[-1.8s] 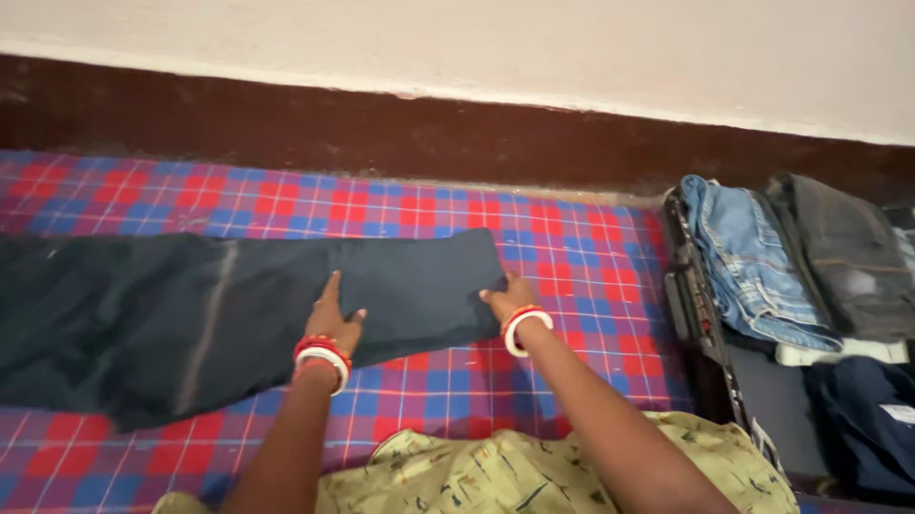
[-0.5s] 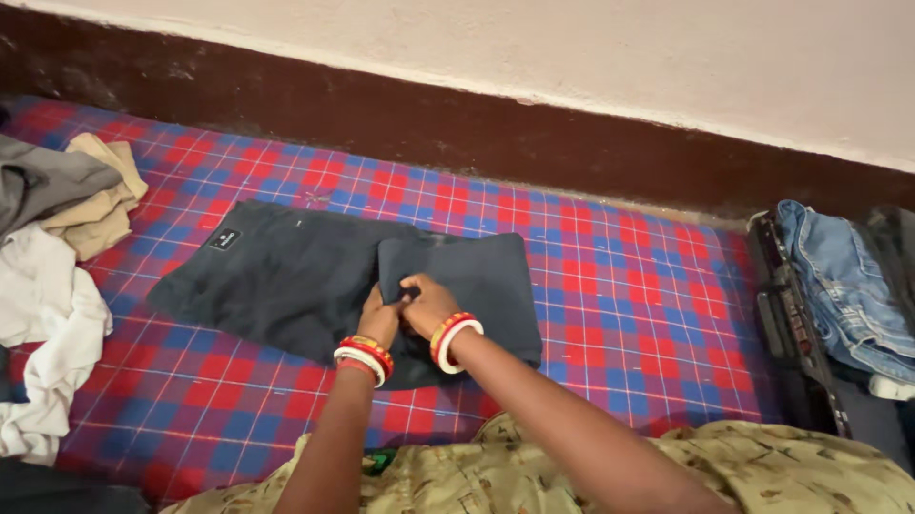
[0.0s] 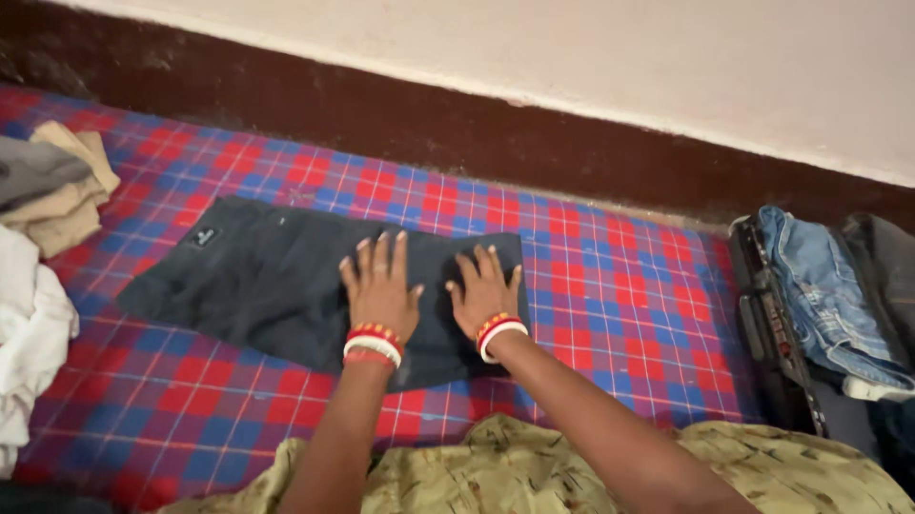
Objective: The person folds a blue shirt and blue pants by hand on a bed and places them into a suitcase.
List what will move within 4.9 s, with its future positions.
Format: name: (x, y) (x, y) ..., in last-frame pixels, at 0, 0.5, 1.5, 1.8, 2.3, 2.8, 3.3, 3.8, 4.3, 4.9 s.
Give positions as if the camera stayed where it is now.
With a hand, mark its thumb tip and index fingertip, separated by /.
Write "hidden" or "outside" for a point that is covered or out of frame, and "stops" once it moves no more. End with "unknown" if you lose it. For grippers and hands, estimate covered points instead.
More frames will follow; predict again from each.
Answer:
dark blue pants: (336, 293) (358, 289) (455, 319) (402, 321) (370, 301) (488, 143) (461, 289) (465, 285) (482, 289) (485, 300)
left hand: (412, 293)/(390, 245) (441, 297)/(415, 255) (421, 321)/(404, 283) (326, 313)/(261, 293) (301, 273)/(326, 278) (422, 248)/(460, 190) (438, 375)/(484, 344) (472, 299)/(462, 261) (452, 323)/(407, 282) (434, 327)/(395, 317)
right hand: (453, 287)/(460, 256) (473, 284)/(488, 253) (606, 300)/(621, 291) (525, 234)/(543, 235) (314, 270)/(321, 285) (596, 189)/(512, 203) (529, 326)/(538, 308) (477, 304)/(487, 269) (499, 326)/(531, 293) (511, 323)/(529, 300)

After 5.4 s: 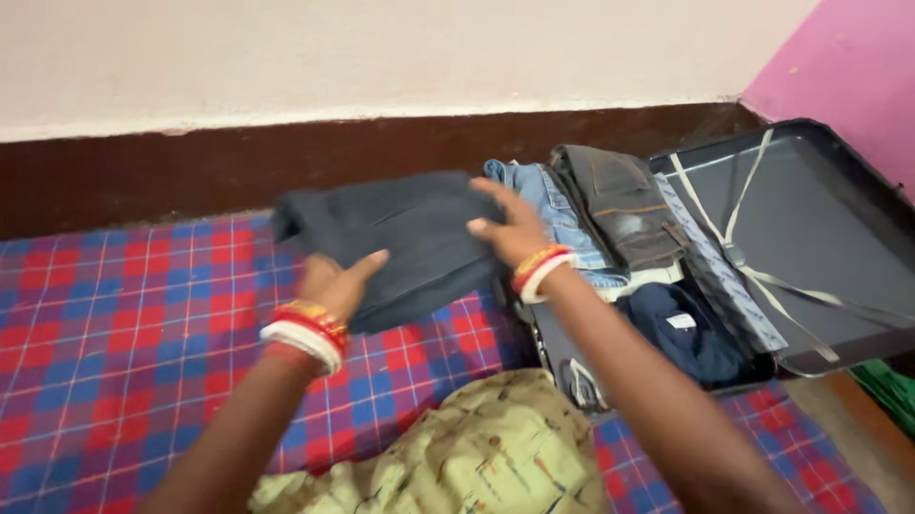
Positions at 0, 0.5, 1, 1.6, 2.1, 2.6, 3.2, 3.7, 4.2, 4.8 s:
dark blue pants: (400, 243) (553, 196) (553, 208) (573, 202) (547, 210) stops
black jeans: outside outside outside outside outside outside outside outside outside (156, 351)
left hand: (380, 255)/(345, 260) (564, 237)/(513, 182) (554, 287)/(530, 220) (394, 312)/(376, 248) (101, 364)/(26, 278) outside outside outside outside outside
right hand: (471, 231)/(472, 184) (575, 223)/(599, 180) (559, 240)/(591, 197) (543, 266)/(562, 228) (200, 313)/(186, 212) outside outside outside outside (347, 291)/(359, 239)

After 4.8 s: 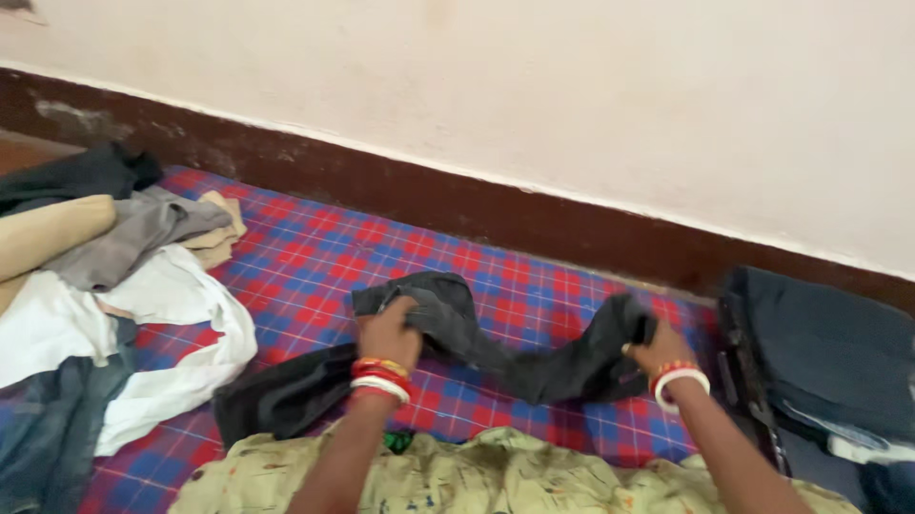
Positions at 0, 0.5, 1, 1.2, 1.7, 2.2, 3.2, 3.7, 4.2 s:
black jeans: (450, 336) (453, 342) (461, 352) (457, 317) (564, 244) (639, 164) (475, 327) (458, 334) (468, 346)
left hand: (408, 326)/(412, 305) (462, 367)/(455, 347) (411, 300)/(426, 293) (416, 264)/(434, 261) (590, 181)/(609, 174) (480, 117)/(498, 116) (318, 349)/(323, 321) (435, 421)/(450, 353) (415, 415)/(451, 393)
right hand: (623, 344)/(641, 311) (519, 379)/(508, 347) (518, 417)/(519, 364) (554, 378)/(597, 313) (520, 276)/(496, 285) (674, 182)/(704, 146) (589, 400)/(582, 372) (615, 407)/(611, 383) (661, 416)/(674, 421)

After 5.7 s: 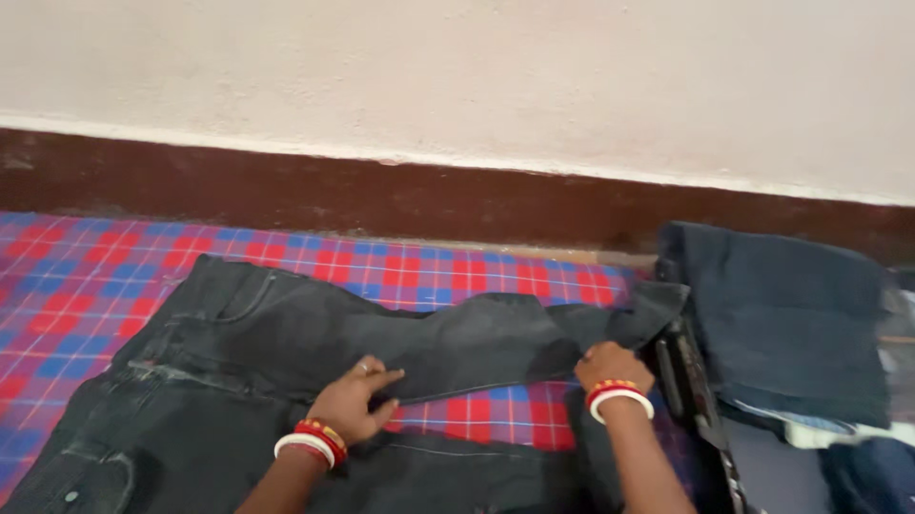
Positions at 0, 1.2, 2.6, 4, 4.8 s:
black jeans: (322, 378) (311, 353) (302, 392) stops
right hand: (586, 360)/(593, 358) (467, 360)/(466, 321) (572, 419)/(573, 379) (601, 427)/(616, 403) (556, 494)/(550, 441)

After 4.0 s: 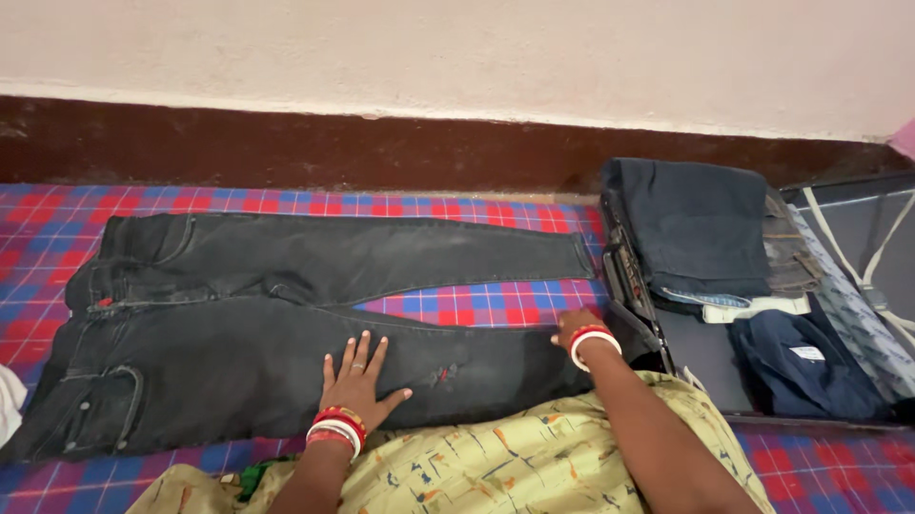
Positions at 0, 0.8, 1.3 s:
black jeans: (307, 321) (305, 314) (327, 308)
left hand: (408, 391)/(381, 335) (366, 380)/(332, 332) (364, 383)/(330, 336)
right hand: (553, 337)/(563, 319) (521, 378)/(514, 342) (540, 375)/(528, 333)

